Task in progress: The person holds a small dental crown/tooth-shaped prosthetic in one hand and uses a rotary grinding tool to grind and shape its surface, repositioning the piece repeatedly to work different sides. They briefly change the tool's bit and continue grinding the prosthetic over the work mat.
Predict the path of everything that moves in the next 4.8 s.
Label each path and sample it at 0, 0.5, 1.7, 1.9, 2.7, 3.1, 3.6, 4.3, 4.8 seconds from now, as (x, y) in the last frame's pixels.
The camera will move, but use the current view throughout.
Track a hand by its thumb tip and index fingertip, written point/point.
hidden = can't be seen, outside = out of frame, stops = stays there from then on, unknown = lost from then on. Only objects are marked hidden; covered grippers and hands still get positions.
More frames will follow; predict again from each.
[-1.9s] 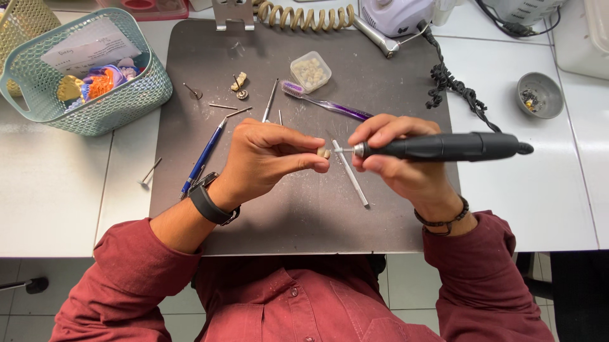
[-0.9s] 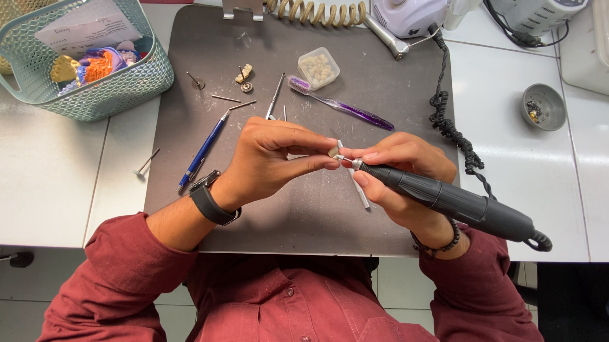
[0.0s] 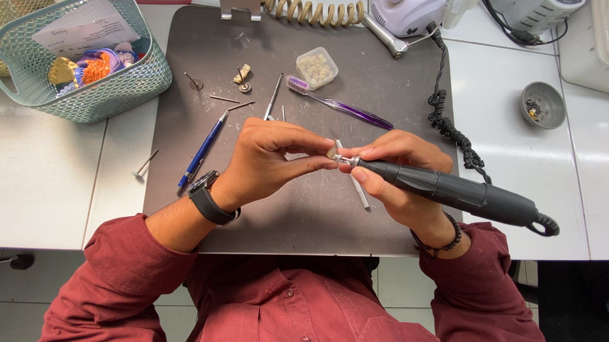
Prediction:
small ivory dental crown: (332, 153) (332, 153) (339, 147) (339, 149) (343, 145) (339, 146) (337, 142) (341, 151) (333, 137)
black corded rotary grinding handpiece: (447, 190) (445, 192) (439, 208) (439, 208) (433, 200) (429, 202) (422, 192) (402, 171) (408, 179)
left hand: (328, 162)/(332, 143) (328, 164)/(330, 144) (325, 148)/(347, 138) (324, 145)/(347, 142) (333, 156)/(348, 143) (334, 153)/(346, 141) (330, 149)/(339, 135) (336, 160)/(339, 145) (328, 140)/(334, 134)
right hand: (359, 168)/(366, 155) (357, 170)/(363, 156) (361, 173)/(375, 158) (362, 173)/(376, 156) (361, 162)/(374, 144) (356, 165)/(369, 148) (363, 147)/(371, 124) (344, 136)/(354, 113) (348, 143)/(363, 115)

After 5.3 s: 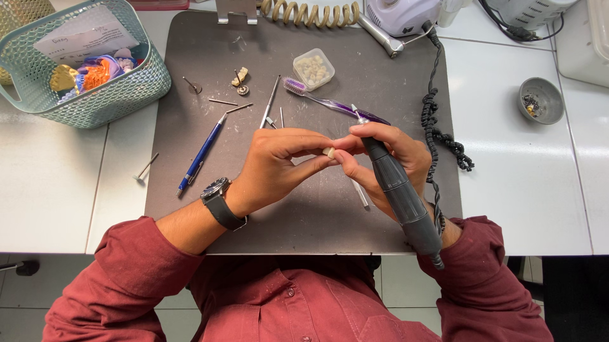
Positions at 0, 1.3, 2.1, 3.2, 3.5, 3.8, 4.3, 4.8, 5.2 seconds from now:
black corded rotary grinding handpiece: (401, 194) (421, 200) (419, 203) (420, 200) (421, 199) (423, 198) (427, 191) (430, 192) (435, 186)
right hand: (341, 155)/(356, 126) (347, 167)/(356, 154) (346, 168)/(354, 153) (346, 168)/(353, 153) (346, 168)/(353, 154) (347, 169)/(354, 155) (350, 167)/(356, 154) stops

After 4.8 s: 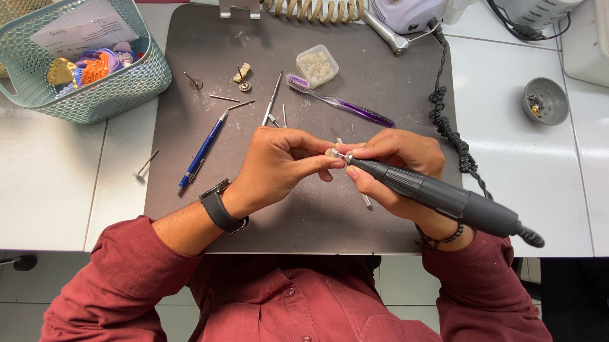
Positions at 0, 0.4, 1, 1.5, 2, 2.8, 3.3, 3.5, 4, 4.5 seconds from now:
black corded rotary grinding handpiece: (433, 193) (439, 187) (436, 190) (423, 200) (423, 204) (439, 184) (440, 175) (452, 163) (411, 129) (399, 95)
left hand: (333, 159)/(335, 153) (333, 161)/(335, 153) (332, 160)/(335, 153) (331, 159)/(333, 153) (331, 157)/(333, 151) (332, 161)/(333, 157) (334, 163)/(334, 159) (333, 164)/(334, 159) (316, 152)/(325, 129) (403, 119)/(404, 96)
right hand: (353, 167)/(359, 154) (354, 168)/(362, 154) (354, 167)/(361, 153) (348, 169)/(356, 155) (348, 169)/(355, 155) (354, 167)/(360, 154) (356, 168)/(356, 153) (371, 164)/(371, 158) (370, 142)/(367, 160) (415, 125)/(402, 145)

